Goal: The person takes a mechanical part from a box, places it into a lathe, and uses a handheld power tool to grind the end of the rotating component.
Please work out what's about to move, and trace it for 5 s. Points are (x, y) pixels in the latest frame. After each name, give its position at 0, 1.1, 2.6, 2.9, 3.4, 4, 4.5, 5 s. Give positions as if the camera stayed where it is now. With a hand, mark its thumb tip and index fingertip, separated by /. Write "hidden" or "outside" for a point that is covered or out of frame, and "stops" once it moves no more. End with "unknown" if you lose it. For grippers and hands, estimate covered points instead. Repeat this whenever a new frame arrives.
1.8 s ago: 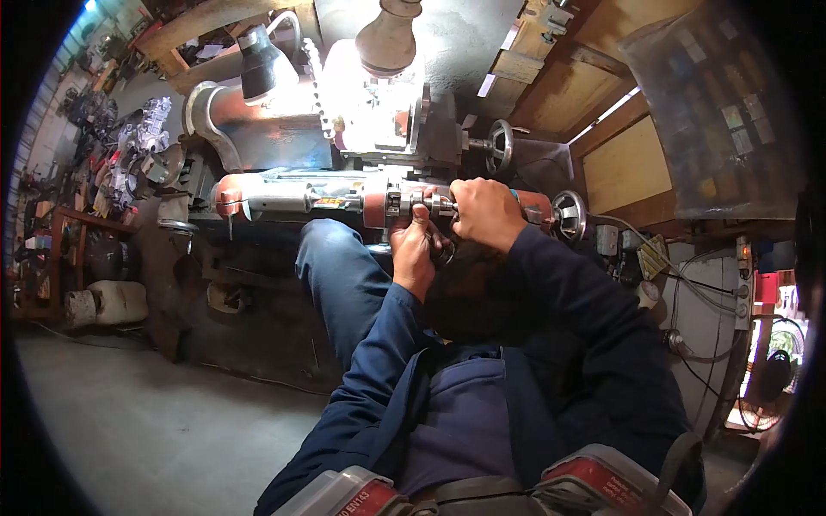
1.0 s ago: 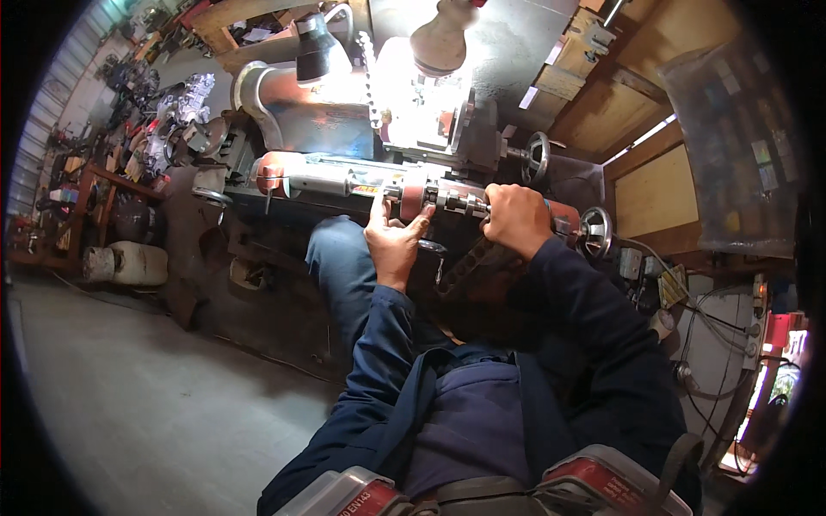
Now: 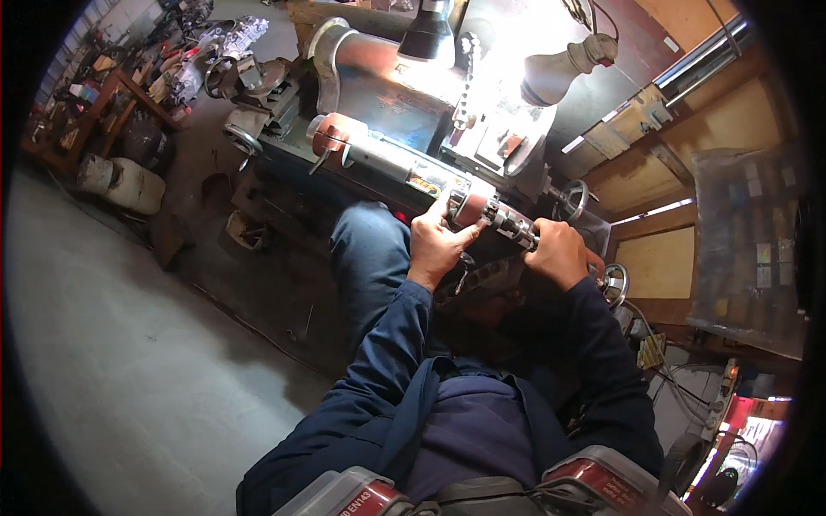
left hand: (476, 223)/(459, 189) (438, 224)/(429, 188) (456, 228)/(435, 198) (454, 226)/(434, 208) (435, 231)/(427, 211) (429, 212)/(414, 198) (418, 193)/(419, 191) (410, 179)/(406, 169)
right hand: (531, 248)/(538, 237) (577, 302)/(585, 273) (568, 306)/(569, 296) (566, 309)/(569, 299) (560, 314)/(562, 302) (552, 306)/(558, 301) (549, 299)/(555, 290) (592, 374)/(599, 370)

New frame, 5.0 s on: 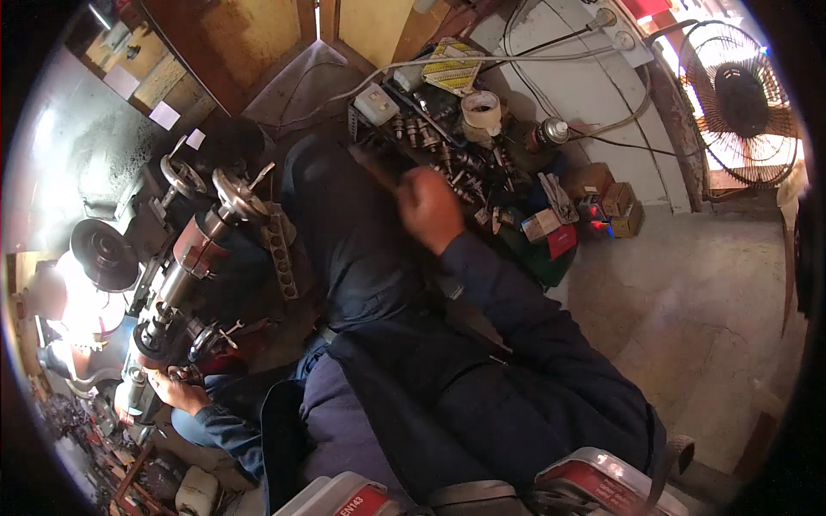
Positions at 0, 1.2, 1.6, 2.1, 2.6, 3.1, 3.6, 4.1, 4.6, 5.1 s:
blue-handled screwdriver: hidden hidden (475, 161) (206, 296) (137, 307) (161, 317) (211, 295) (230, 269) (535, 131) (669, 159)
thin metal screwdriver shaft: hidden hidden hidden (183, 334) (190, 361) (206, 360) (238, 342) (230, 338) (531, 201) (683, 129)
left hand: (147, 363)/(145, 352) (351, 315)/(329, 312) (267, 319)/(278, 306) (200, 348)/(218, 344) (205, 382)/(224, 379) (214, 378)/(236, 378) (239, 354)/(260, 365) (244, 337)/(260, 354) (157, 347)/(158, 327) (139, 420)/(142, 417)
right hand: (412, 193)/(414, 181) (481, 200)/(494, 198) (457, 193)/(464, 180) (205, 321)/(199, 305) (121, 308)/(123, 281) (146, 330)/(132, 284) (202, 308)/(190, 262) (224, 289)/(215, 248) (490, 114)/(545, 104) (661, 137)/(679, 155)

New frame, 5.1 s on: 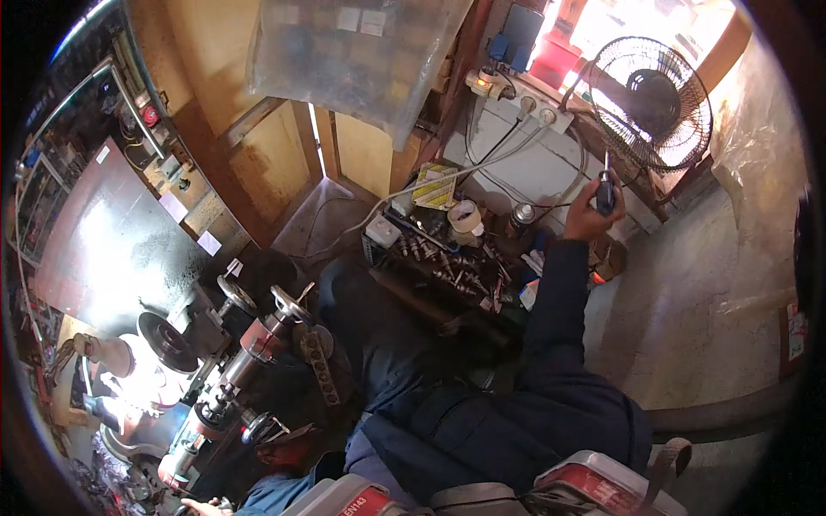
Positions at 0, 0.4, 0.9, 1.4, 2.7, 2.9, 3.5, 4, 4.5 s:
blue-handled screwdriver: (605, 192) (595, 195) (498, 211) (311, 281) (167, 515) (161, 498) (172, 492) (174, 498) (144, 451)
thin metal screwdriver shaft: (607, 161) (581, 163) (460, 203) (256, 282) outside (157, 507) (162, 506) (165, 505) (107, 441)
left hand: (181, 494)/(184, 495) (182, 488)/(191, 491) (184, 487)/(195, 492) (198, 479)/(201, 478) (203, 479)/(202, 470) (203, 480)/(202, 470) (208, 480)/(207, 476) (217, 477)/(210, 467) (189, 467)/(194, 469)
right hand: (593, 178)/(613, 184) (584, 183)/(602, 185) (478, 209)/(504, 193) (313, 294)/(316, 256) outside/(154, 510) (175, 506)/(158, 495) (174, 498)/(162, 489) (176, 500)/(164, 491) (140, 459)/(143, 449)

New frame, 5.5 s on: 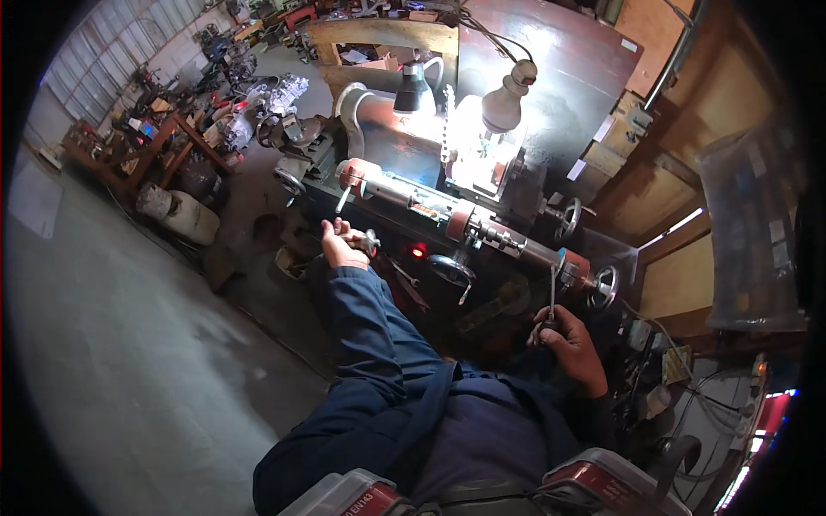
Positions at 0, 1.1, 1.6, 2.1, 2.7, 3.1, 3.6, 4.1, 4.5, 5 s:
blue-handled screwdriver: (551, 319) (535, 337) (544, 292) (621, 335) (651, 398) (656, 366) (655, 278) (403, 151) (360, 147) (341, 151)
short metal camshaft: (363, 241) (509, 330) (515, 282) (601, 312) hidden hidden hidden hidden hidden hidden
thin metal screwdriver shaft: (552, 286) (539, 318) (546, 267) (624, 347) (658, 389) (625, 360) (533, 284) (359, 165) (338, 168) (330, 174)
left hand: (323, 217)/(342, 215) (378, 168)/(378, 176) (383, 178)/(396, 182) (379, 201)/(392, 200) (356, 251)/(324, 239) (329, 204)/(327, 205) (325, 165)/(339, 169) (362, 153)/(374, 160) (367, 155)/(376, 164) (375, 157)/(382, 162)
right hand: (542, 331)/(536, 321) (510, 343)/(512, 327) (517, 303)/(523, 283) (599, 338)/(609, 325) (641, 392)/(649, 402) (635, 393)/(650, 401) (645, 300)/(652, 256) (410, 164)/(404, 138) (351, 159)/(358, 137) (329, 161)/(338, 132)

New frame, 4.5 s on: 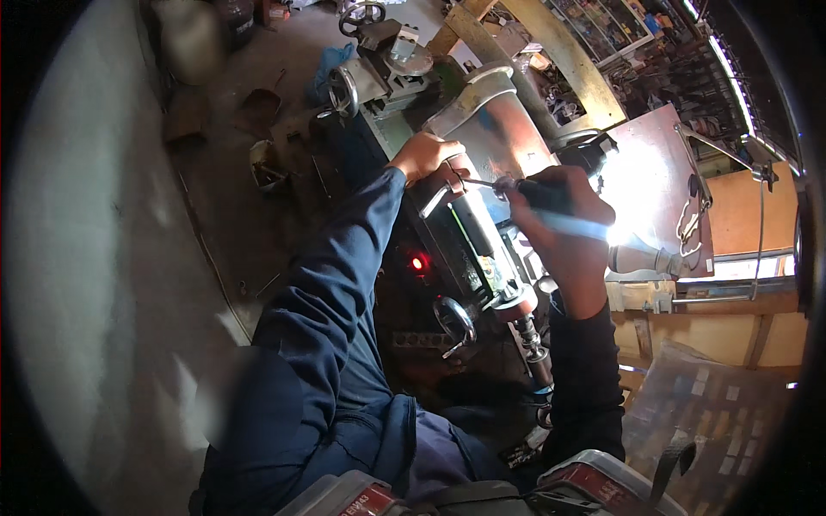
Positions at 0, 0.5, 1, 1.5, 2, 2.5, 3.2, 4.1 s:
blue-handled screwdriver: (532, 192) (506, 173) (505, 175) (504, 171) (499, 170) (450, 162) (435, 155) (383, 316)
thin metal screwdriver shaft: (480, 183) (465, 180) (462, 172) (461, 176) (458, 176) hidden hidden (479, 304)
left hand: (459, 146)/(456, 159) (458, 150)/(456, 157) (456, 152)/(460, 151) (457, 154)/(458, 155) (457, 154)/(458, 154) (439, 145)/(444, 139) (427, 151)/(437, 146) (401, 85)/(408, 97)
right hand: (510, 195)/(536, 178) (481, 167)/(520, 147) (487, 183)/(507, 157) (486, 174)/(512, 148) (482, 176)/(504, 148) (434, 139)/(427, 114) (427, 139)/(441, 123) (382, 326)/(407, 287)

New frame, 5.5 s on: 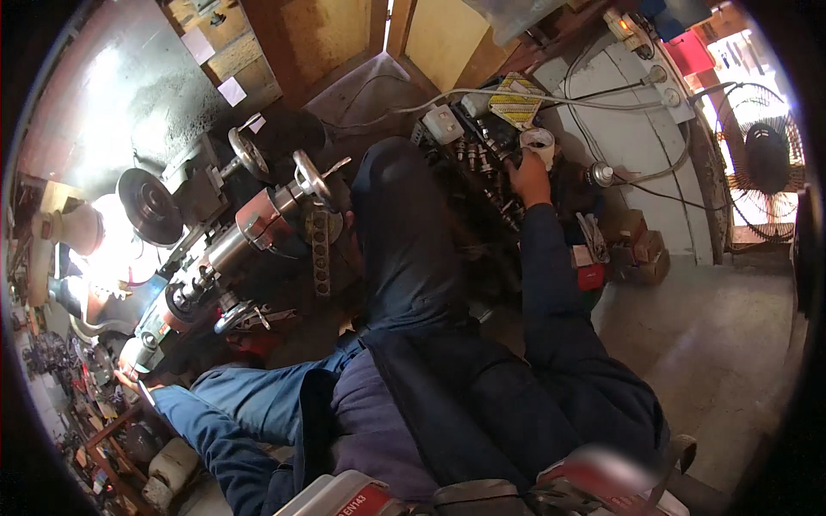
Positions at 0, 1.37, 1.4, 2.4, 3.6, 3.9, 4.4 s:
left hand: (111, 369)/(116, 358) (184, 382)/(178, 391) (183, 381)/(177, 389) (199, 368)/(181, 367) (174, 351)/(167, 357) (170, 341)/(164, 345) (167, 340)/(163, 341)
right hand: (507, 162)/(522, 149) (428, 241)/(422, 233) (429, 244)/(422, 236) (510, 190)/(517, 180) (388, 266)/(414, 222) (394, 262)/(414, 223) (462, 199)/(473, 181)

